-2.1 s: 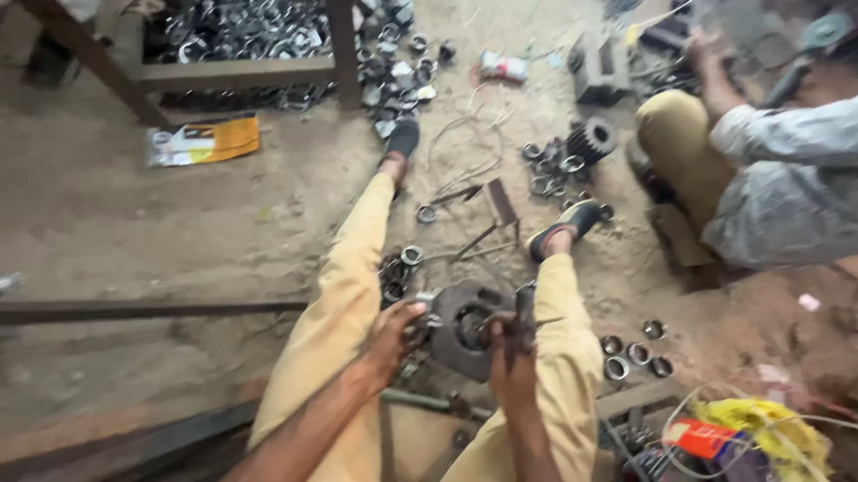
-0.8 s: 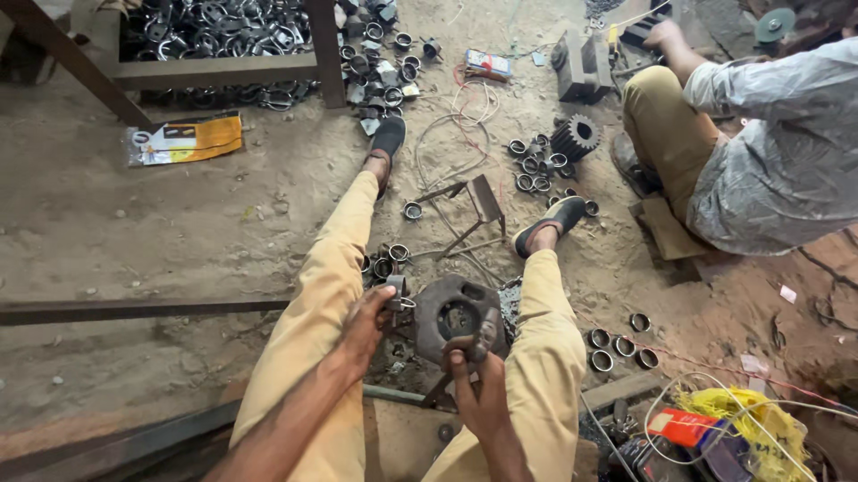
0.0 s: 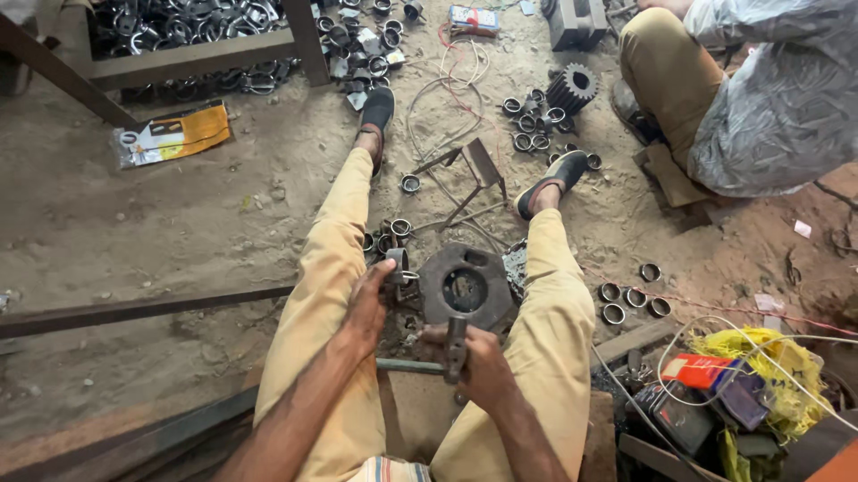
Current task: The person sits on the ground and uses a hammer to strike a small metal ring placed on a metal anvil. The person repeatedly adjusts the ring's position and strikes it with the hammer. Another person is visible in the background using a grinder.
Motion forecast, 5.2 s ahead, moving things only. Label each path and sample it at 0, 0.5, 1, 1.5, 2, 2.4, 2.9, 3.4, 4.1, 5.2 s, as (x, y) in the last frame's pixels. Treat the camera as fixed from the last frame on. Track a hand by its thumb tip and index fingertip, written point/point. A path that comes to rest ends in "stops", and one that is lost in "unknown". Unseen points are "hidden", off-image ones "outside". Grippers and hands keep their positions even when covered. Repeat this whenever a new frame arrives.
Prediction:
ball-peen hammer: (452, 348) (455, 349) (467, 341) (461, 330) (469, 338) (463, 325) (457, 327) (477, 297) (523, 306) (521, 325)
metal ring with wire loop: (398, 265) (398, 268) (402, 266) (404, 267) (406, 266) (403, 260) (407, 261) (411, 229) (415, 231) (424, 266)
left hand: (391, 266)/(399, 270) (392, 265)/(399, 267) (394, 268)/(402, 267) (397, 268)/(406, 268) (398, 267)/(410, 267) (397, 260)/(407, 259) (404, 265)/(410, 259) (400, 226)/(418, 234) (399, 232)/(402, 226) (440, 282)/(423, 241)
right hand: (431, 353)/(426, 335) (433, 351)/(432, 337) (448, 345)/(440, 332) (450, 339)/(447, 326) (448, 344)/(443, 335) (447, 339)/(440, 330) (440, 330)/(434, 322) (475, 289)/(468, 280) (556, 263)/(543, 267) (528, 323)/(523, 282)

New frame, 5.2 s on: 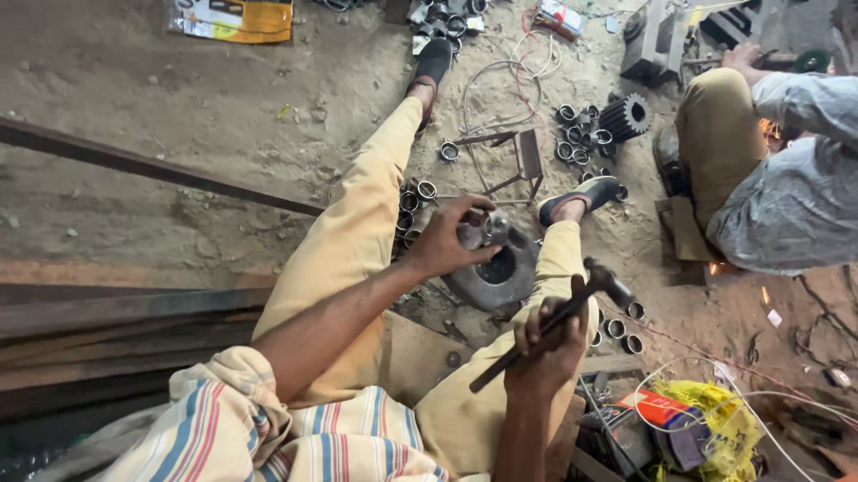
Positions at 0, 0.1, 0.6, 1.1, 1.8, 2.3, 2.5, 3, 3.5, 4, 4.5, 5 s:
ball-peen hammer: (563, 315) (557, 321) (632, 315) (618, 258) (695, 320) (634, 268) (673, 309) (744, 341) (644, 273) (579, 249) (534, 252) (749, 332)
right hand: (573, 314)/(578, 277) (558, 323)/(573, 289) (608, 322)/(642, 309) (602, 270)/(622, 245) (647, 317)/(659, 305) (613, 289)/(638, 262) (639, 299)/(651, 297) (650, 313)/(661, 302) (624, 292)/(650, 267) (567, 259)/(582, 233) (533, 275)/(541, 243) (686, 337)/(745, 334)

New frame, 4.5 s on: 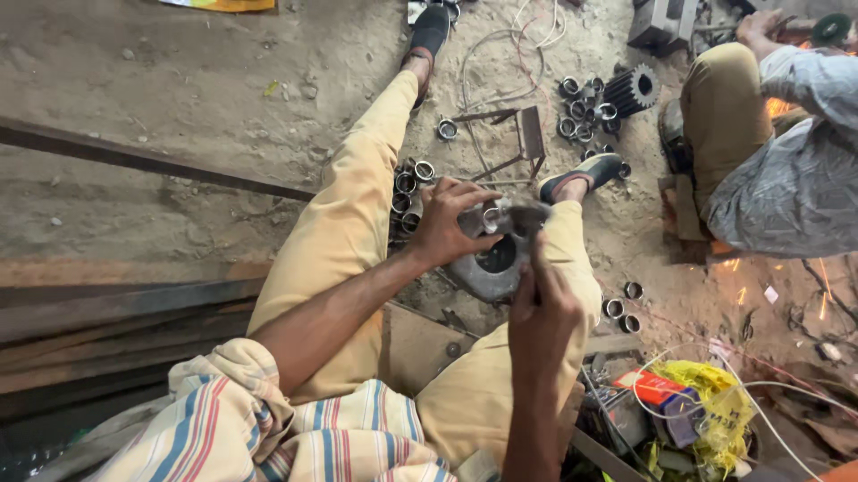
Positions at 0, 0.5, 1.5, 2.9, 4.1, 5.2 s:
ball-peen hammer: (532, 248) (759, 342) (625, 256) (529, 262) (597, 245) (535, 254)
left hand: (496, 245)/(500, 198) (498, 245)/(502, 199) (498, 243)/(503, 197) (492, 228)/(501, 186) (491, 235)/(503, 190) (490, 242)/(502, 196)
right hand: (531, 271)/(540, 238) (691, 345)/(754, 345) (612, 280)/(633, 267) (530, 295)/(539, 268) (589, 289)/(615, 255) (548, 291)/(559, 261)

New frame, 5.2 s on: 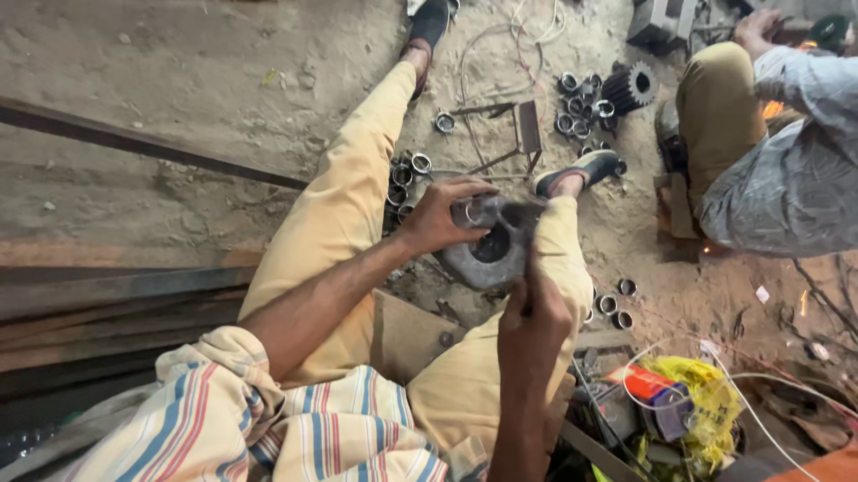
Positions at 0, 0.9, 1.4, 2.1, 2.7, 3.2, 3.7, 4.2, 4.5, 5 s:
ball-peen hammer: (528, 248) (573, 241) (518, 250) (527, 253) (555, 251) (723, 329) (571, 259) (519, 245) (577, 261) (538, 237)
right hand: (540, 285)/(552, 255) (560, 285)/(580, 254) (525, 292)/(525, 281) (525, 285)/(532, 267) (544, 277)/(555, 259) (647, 327)/(656, 322) (561, 291)/(579, 264) (516, 279)/(527, 245) (561, 298)/(586, 271) (533, 273)/(542, 241)

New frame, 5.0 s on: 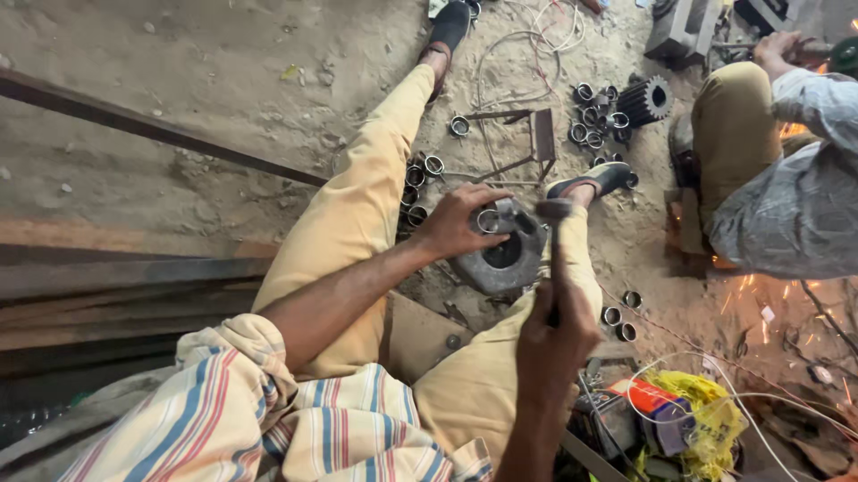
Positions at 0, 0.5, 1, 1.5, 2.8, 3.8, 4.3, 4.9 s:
ball-peen hammer: (555, 248) (532, 256) (533, 275) (539, 277) (539, 279) (579, 265) (557, 256) (551, 259)
metal ring with wire loop: (492, 218) (492, 218) (500, 196) (502, 198) (530, 223) (524, 226) stops
left hand: (505, 238)/(510, 192) (504, 240)/(512, 193) (508, 227)/(501, 173) (510, 224)/(502, 172) (529, 252)/(547, 207) (517, 249)/(546, 206) stops
right hand: (547, 283)/(559, 252) (544, 297)/(552, 285) (530, 308)/(544, 281) (531, 302)/(548, 277) (530, 313)/(544, 287) (560, 294)/(586, 265) (546, 294)/(568, 260) (546, 298)/(560, 275)

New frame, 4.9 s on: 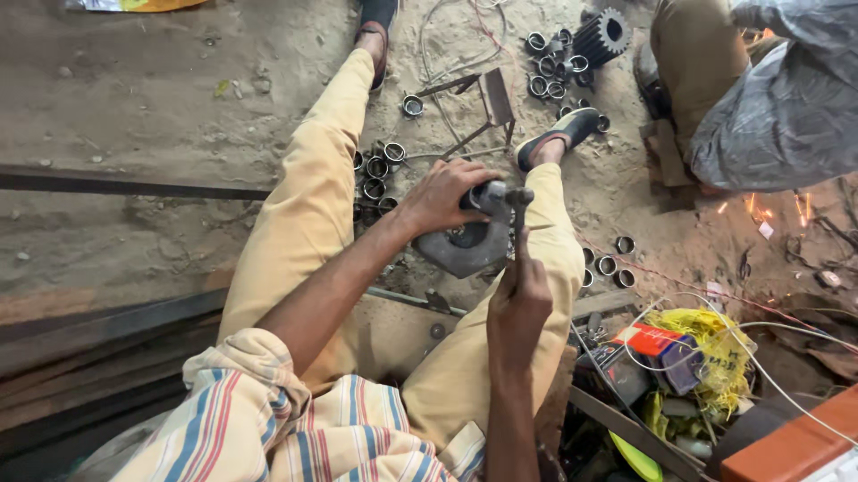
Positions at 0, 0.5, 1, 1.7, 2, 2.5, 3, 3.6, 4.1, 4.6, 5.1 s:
ball-peen hammer: (519, 228) (545, 235) (529, 230) (532, 231) (536, 232) (548, 227) (543, 228) (539, 227) (523, 226) (530, 230) (521, 230)
metal ring with wire loop: (484, 197) (482, 202) (470, 166) (464, 183) (485, 190) (483, 192) (483, 195) (488, 196) (476, 183) (487, 181) (479, 184)
left hand: (486, 224)/(504, 176) (484, 225)/(499, 177) (479, 194)/(471, 143) (478, 210)/(483, 160) (487, 214)/(502, 168) (480, 214)/(499, 175) (480, 215)/(501, 176) (480, 219)/(503, 177) (488, 205)/(485, 162) (503, 192)/(496, 157) (463, 204)/(504, 173)
right hand: (521, 268)/(530, 242) (534, 265)/(550, 235) (524, 260)/(536, 231) (525, 261)/(541, 231) (530, 264)/(546, 234) (538, 264)/(556, 233) (530, 261)/(535, 243) (527, 265)/(539, 222) (520, 270)/(533, 229) (521, 267)/(538, 227) (515, 266)/(530, 233)

